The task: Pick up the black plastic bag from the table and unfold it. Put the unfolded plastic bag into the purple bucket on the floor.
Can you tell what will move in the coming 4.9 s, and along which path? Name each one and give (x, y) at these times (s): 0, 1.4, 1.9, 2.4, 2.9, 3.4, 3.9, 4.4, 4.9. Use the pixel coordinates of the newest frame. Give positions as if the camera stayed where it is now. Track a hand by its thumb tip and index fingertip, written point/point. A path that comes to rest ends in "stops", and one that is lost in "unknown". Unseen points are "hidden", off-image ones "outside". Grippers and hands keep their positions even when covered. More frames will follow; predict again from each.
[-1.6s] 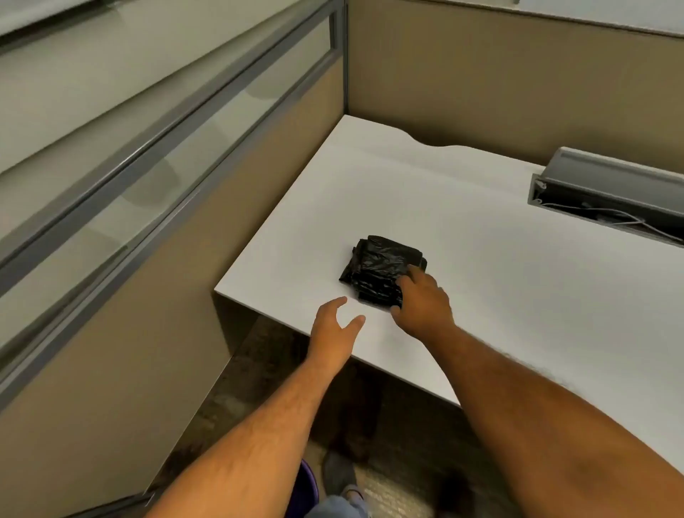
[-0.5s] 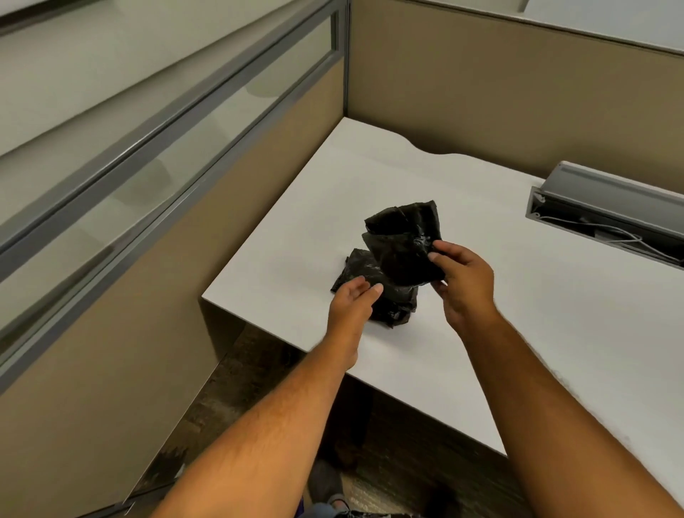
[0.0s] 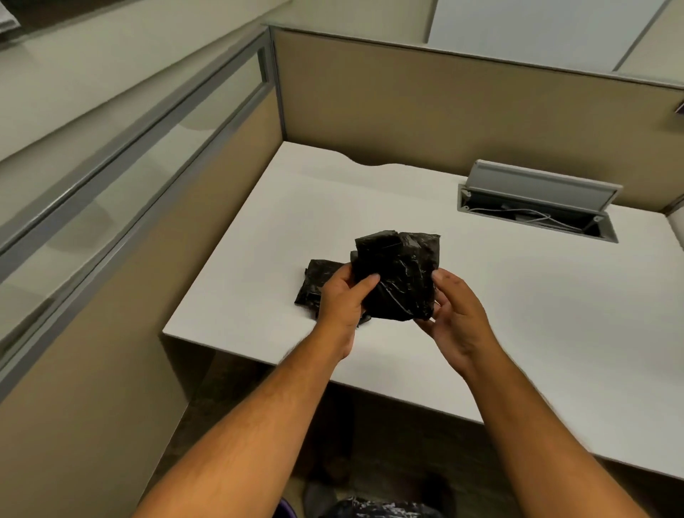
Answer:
black plastic bag: (397, 274) outside outside outside outside outside outside outside outside
left hand: (376, 275)/(375, 262) outside outside outside outside outside outside outside outside
right hand: (429, 278)/(424, 273) outside outside outside outside outside outside outside outside

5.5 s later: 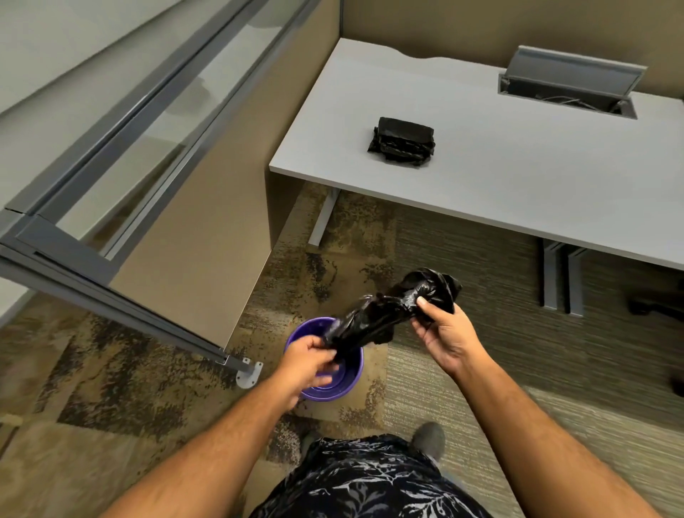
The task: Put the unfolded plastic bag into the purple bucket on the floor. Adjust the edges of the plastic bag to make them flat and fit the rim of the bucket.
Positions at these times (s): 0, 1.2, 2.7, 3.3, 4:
black plastic bag: (387, 310) (324, 358) (324, 341) (322, 365) (321, 365)
left hand: (331, 355)/(329, 348) (254, 345)/(261, 340) (305, 358)/(293, 336) (299, 397)/(312, 387) (294, 410)/(302, 398)
right hand: (414, 304)/(418, 293) (381, 332)/(391, 331) (357, 355)/(357, 346) (352, 394)/(343, 382) (352, 379)/(357, 384)

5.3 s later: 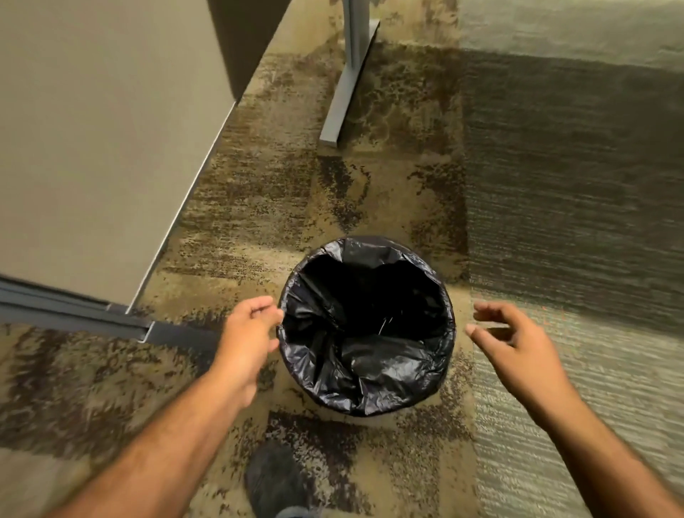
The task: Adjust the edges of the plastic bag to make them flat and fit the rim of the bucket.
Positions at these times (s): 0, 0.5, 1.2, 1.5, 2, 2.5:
black plastic bag: (367, 326) (362, 319) (359, 314) (359, 316) (438, 277) (618, 165)
purple bucket: (367, 329) (361, 325) (365, 325) (362, 328) (422, 294) (587, 186)
left hand: (278, 310)/(275, 298) (295, 387)/(275, 366) (313, 384)/(295, 359) (304, 368)/(281, 356) (399, 346)/(366, 338) (550, 218)/(521, 212)
right hand: (467, 327)/(471, 308) (428, 342)/(437, 323) (414, 367)/(425, 355) (414, 384)/(423, 357) (512, 329)/(522, 302) (651, 228)/(677, 219)

